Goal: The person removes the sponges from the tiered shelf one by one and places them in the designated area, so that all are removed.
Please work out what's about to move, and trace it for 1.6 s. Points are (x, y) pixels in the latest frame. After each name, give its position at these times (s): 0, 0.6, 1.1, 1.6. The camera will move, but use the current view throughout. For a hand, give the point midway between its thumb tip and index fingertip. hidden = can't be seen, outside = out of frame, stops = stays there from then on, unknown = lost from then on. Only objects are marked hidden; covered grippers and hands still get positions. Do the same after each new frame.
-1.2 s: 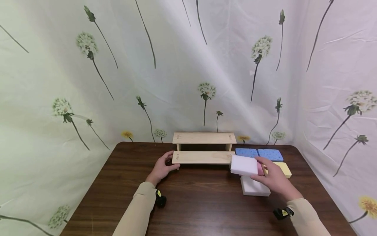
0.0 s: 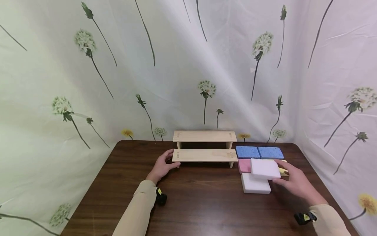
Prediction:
white sponge: (265, 168) (274, 172) (282, 177) (283, 178)
right hand: (265, 170) (276, 174) (283, 178) (284, 180)

